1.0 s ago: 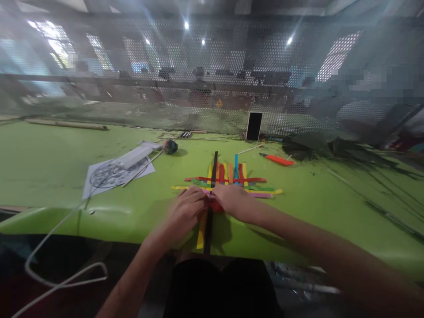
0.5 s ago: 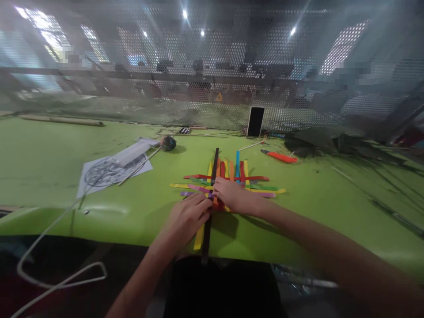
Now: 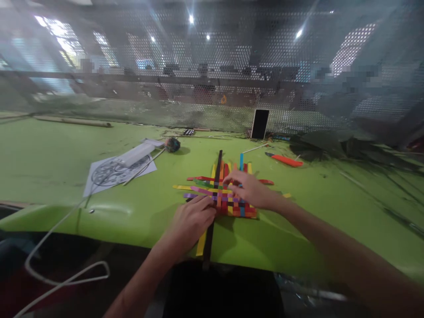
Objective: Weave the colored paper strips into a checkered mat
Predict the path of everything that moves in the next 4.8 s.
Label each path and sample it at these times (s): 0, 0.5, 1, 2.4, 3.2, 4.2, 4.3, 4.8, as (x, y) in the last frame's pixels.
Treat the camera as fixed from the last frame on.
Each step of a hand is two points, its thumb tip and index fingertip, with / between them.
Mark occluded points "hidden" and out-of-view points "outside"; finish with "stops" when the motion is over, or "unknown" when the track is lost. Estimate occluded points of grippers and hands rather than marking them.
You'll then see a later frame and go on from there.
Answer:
orange paper strip: (220, 189) (220, 186) (220, 188) (221, 184) (219, 195) stops
right hand: (228, 184)/(224, 185) (220, 167)/(219, 156) (221, 172)/(218, 162) (222, 170)/(219, 160) (225, 183)/(219, 183) (226, 193)/(218, 193) (222, 198)/(218, 195) (218, 204)/(219, 201)

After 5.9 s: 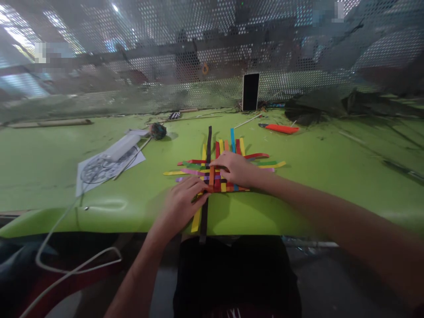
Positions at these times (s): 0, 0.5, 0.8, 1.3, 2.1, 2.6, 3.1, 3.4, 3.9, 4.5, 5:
right hand: (221, 168)/(209, 166) (209, 184)/(208, 171) (208, 183)/(207, 168) (209, 181)/(206, 167) (210, 180)/(207, 169) (211, 170)/(208, 170) (214, 164)/(211, 165) (222, 169)/(210, 173) (223, 168)/(212, 175) (222, 168)/(208, 169) (219, 167)/(207, 169)

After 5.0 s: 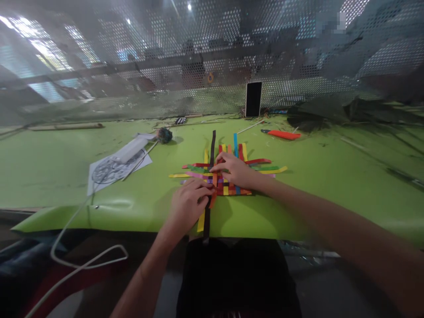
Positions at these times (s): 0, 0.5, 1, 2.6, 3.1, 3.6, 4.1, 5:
orange paper strip: (215, 183) (215, 181) (215, 182) (215, 170) (218, 168) (219, 168) (220, 180) (219, 176)
left hand: (206, 192)/(214, 195) (203, 191)/(212, 190) (205, 191)/(215, 189) (206, 215)/(211, 204) (216, 203)/(221, 202) (218, 205)/(224, 205) (217, 216)/(224, 214) (219, 202)/(224, 201)
right hand: (222, 171)/(210, 173) (220, 169)/(210, 169) (219, 164)/(213, 167) (260, 186)/(257, 199) (228, 175)/(219, 176) (227, 175)/(218, 175) (227, 176)/(218, 174) (226, 149)/(220, 145)

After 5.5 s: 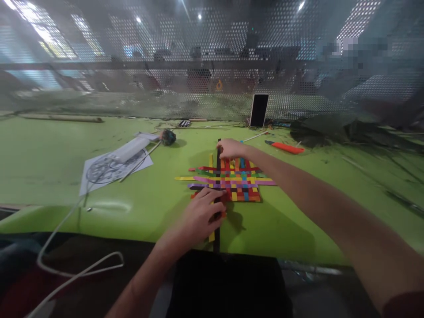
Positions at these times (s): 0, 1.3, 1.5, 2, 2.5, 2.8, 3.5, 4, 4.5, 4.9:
orange paper strip: (223, 182) (224, 182) (223, 184) (223, 188) (223, 191) (223, 193) (224, 191) (223, 189) (223, 199) (223, 199)
left hand: (222, 212)/(225, 212) (224, 210)/(225, 212) (223, 210)/(225, 213) (222, 212)/(227, 212) (223, 213)/(228, 211) (224, 214)/(227, 212) (224, 213)/(227, 210) (223, 213)/(227, 209) (216, 197)/(223, 198) (225, 193)/(226, 192)
right hand: (224, 159)/(218, 154) (224, 162)/(221, 156) (228, 166)/(222, 167) (227, 180)/(219, 180) (222, 188)/(218, 173) (222, 188)/(220, 178) (231, 177)/(221, 179) (235, 179)/(223, 180) (230, 177)/(223, 178) (225, 173)/(222, 172)

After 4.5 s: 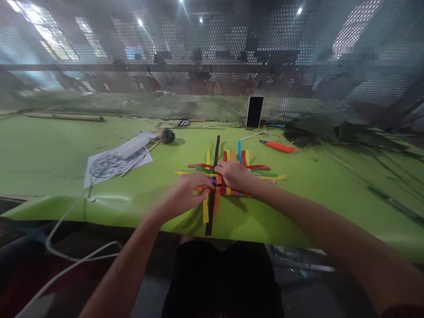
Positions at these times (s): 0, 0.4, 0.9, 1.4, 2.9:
left hand: (210, 189)/(218, 190) (219, 187)/(221, 187) (219, 185)/(220, 188) (219, 185)/(218, 188) (221, 174)/(222, 173)
right hand: (225, 173)/(219, 174) (221, 169)/(218, 168) (225, 169)/(224, 170) (227, 171)/(224, 172) (237, 168)/(240, 167)

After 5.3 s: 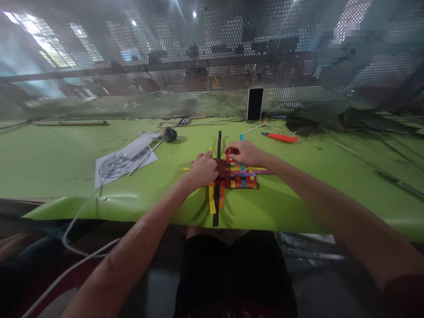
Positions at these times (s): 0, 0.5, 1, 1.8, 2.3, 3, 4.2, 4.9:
right hand: (230, 155)/(226, 156) (237, 167)/(224, 174) (229, 161)/(220, 163) (224, 165)/(221, 162) (225, 166)/(219, 161) (225, 162)/(218, 156) (225, 164)/(220, 159) (223, 165)/(220, 159)

